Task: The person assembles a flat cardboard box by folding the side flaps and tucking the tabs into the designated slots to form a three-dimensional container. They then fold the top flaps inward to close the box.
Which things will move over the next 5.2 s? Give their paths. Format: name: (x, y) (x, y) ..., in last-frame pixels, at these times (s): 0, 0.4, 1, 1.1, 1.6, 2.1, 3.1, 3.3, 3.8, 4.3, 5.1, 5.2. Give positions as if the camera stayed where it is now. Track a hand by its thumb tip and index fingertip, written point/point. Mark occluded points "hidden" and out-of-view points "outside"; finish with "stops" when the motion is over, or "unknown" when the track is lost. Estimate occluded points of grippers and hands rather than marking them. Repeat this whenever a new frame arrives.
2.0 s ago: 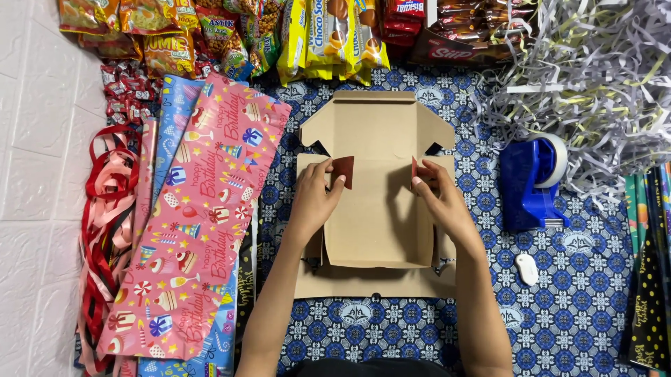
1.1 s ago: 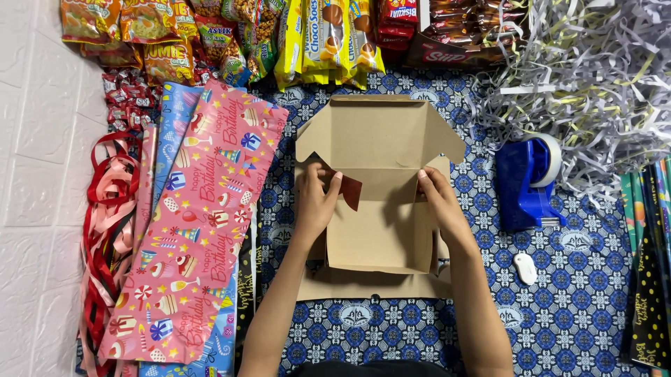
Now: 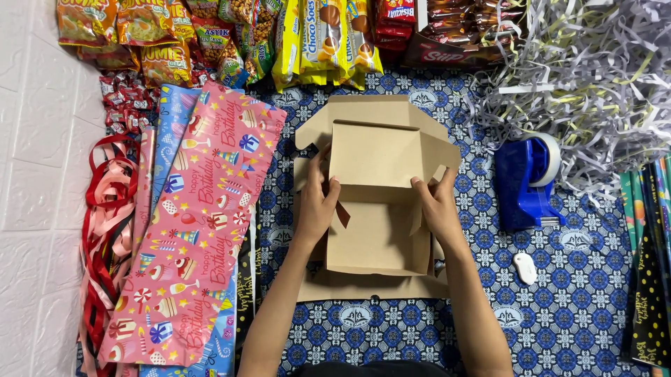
left hand: (333, 180)/(325, 149) (336, 179)/(352, 158) (353, 196)/(360, 169) (352, 196)/(364, 176) (351, 199)/(365, 188) (356, 200)/(366, 190) (347, 202)/(366, 187) (343, 204)/(366, 189) (334, 201)/(363, 185) stops
right hand: (414, 179)/(442, 152) (404, 182)/(410, 151) (392, 200)/(386, 176) (392, 200)/(384, 179) (389, 200)/(381, 185) (378, 202)/(372, 189) (395, 207)/(371, 185) (398, 208)/(372, 186) (405, 204)/(383, 181) (419, 216)/(383, 188) stops

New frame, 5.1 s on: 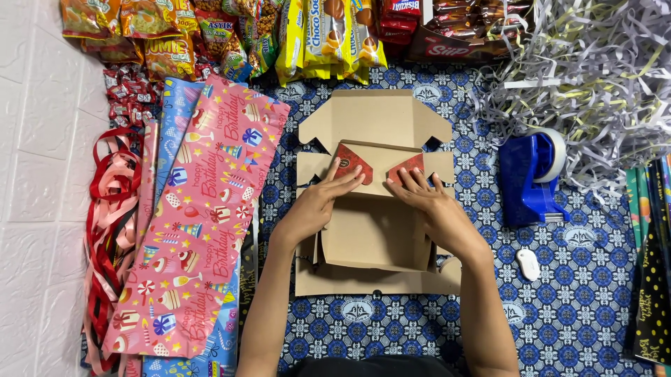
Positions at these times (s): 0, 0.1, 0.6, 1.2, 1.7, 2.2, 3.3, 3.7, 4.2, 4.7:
left hand: (331, 197)/(367, 180) (332, 197)/(366, 178) (334, 196)/(366, 172) (330, 195)/(361, 173) (330, 195)/(363, 176) (327, 196)/(362, 179) (313, 210)/(307, 179) (326, 237)/(320, 214) (322, 236)/(320, 220) (322, 237)/(317, 215)
right hand: (424, 210)/(389, 183) (424, 210)/(390, 181) (417, 198)/(408, 166) (422, 195)/(398, 168) (423, 196)/(399, 172) (422, 196)/(398, 173) (379, 197)/(360, 195) (339, 203)/(333, 203) (330, 204)/(336, 204) (331, 205)/(337, 206)

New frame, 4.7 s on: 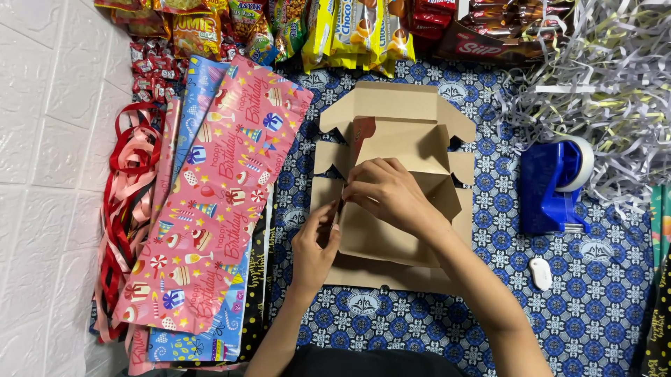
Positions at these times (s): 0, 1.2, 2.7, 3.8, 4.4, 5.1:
brown cardboard box with red flaps: (395, 192) (396, 192) (396, 193) (398, 203) (397, 201) (377, 182)
left hand: (336, 227)/(333, 205) (340, 224)/(339, 208) (338, 223)/(341, 211) (333, 222)/(332, 205) (336, 224)/(338, 198) (315, 223)/(316, 198)
right hand: (349, 196)/(356, 198) (343, 202)/(350, 205) (345, 204)/(353, 204) (359, 224)/(340, 216) (362, 217)/(343, 199) (434, 203)/(431, 193)

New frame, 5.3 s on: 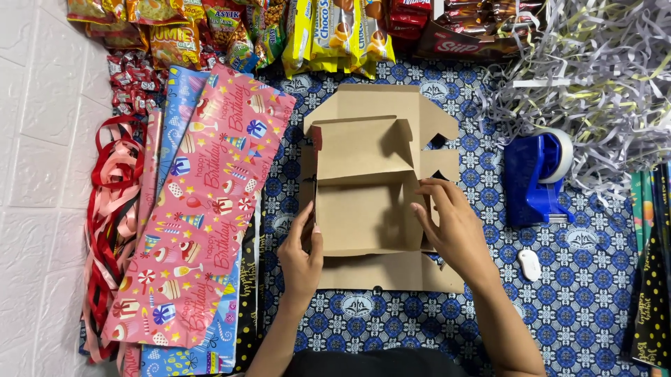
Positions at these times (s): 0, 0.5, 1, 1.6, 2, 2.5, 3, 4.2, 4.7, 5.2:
left hand: (314, 229)/(312, 203) (326, 238)/(311, 211) (403, 237)/(402, 219) (403, 235)/(399, 209) (399, 231)/(395, 211) (397, 226)/(392, 206) (400, 227)/(390, 203) stops
right hand: (413, 206)/(417, 195) (426, 204)/(430, 189) (427, 207)/(430, 193) (423, 207)/(423, 185) (416, 210)/(409, 203) (414, 211)/(412, 203) (419, 211)/(414, 187) (414, 209)/(413, 187) stops

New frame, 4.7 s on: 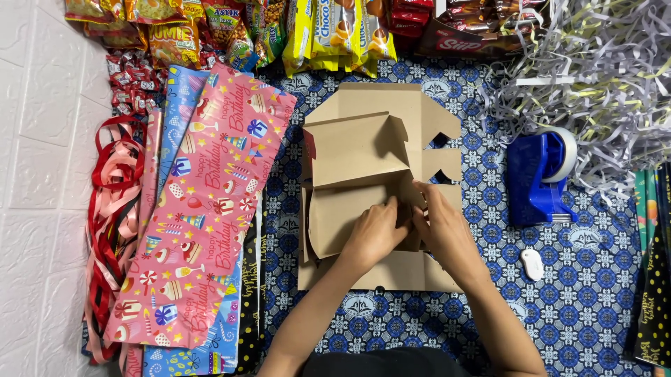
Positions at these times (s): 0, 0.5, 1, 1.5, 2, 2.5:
left hand: (400, 230)/(391, 200) (398, 230)/(390, 203) (395, 230)/(391, 203) (393, 228)/(392, 203) (396, 222)/(395, 203) (328, 191)/(323, 172)
right hand: (418, 211)/(416, 186) (415, 208)/(413, 190) (415, 213)/(414, 194) (416, 212)/(415, 201) (418, 213)/(415, 197) (413, 212)/(424, 191)

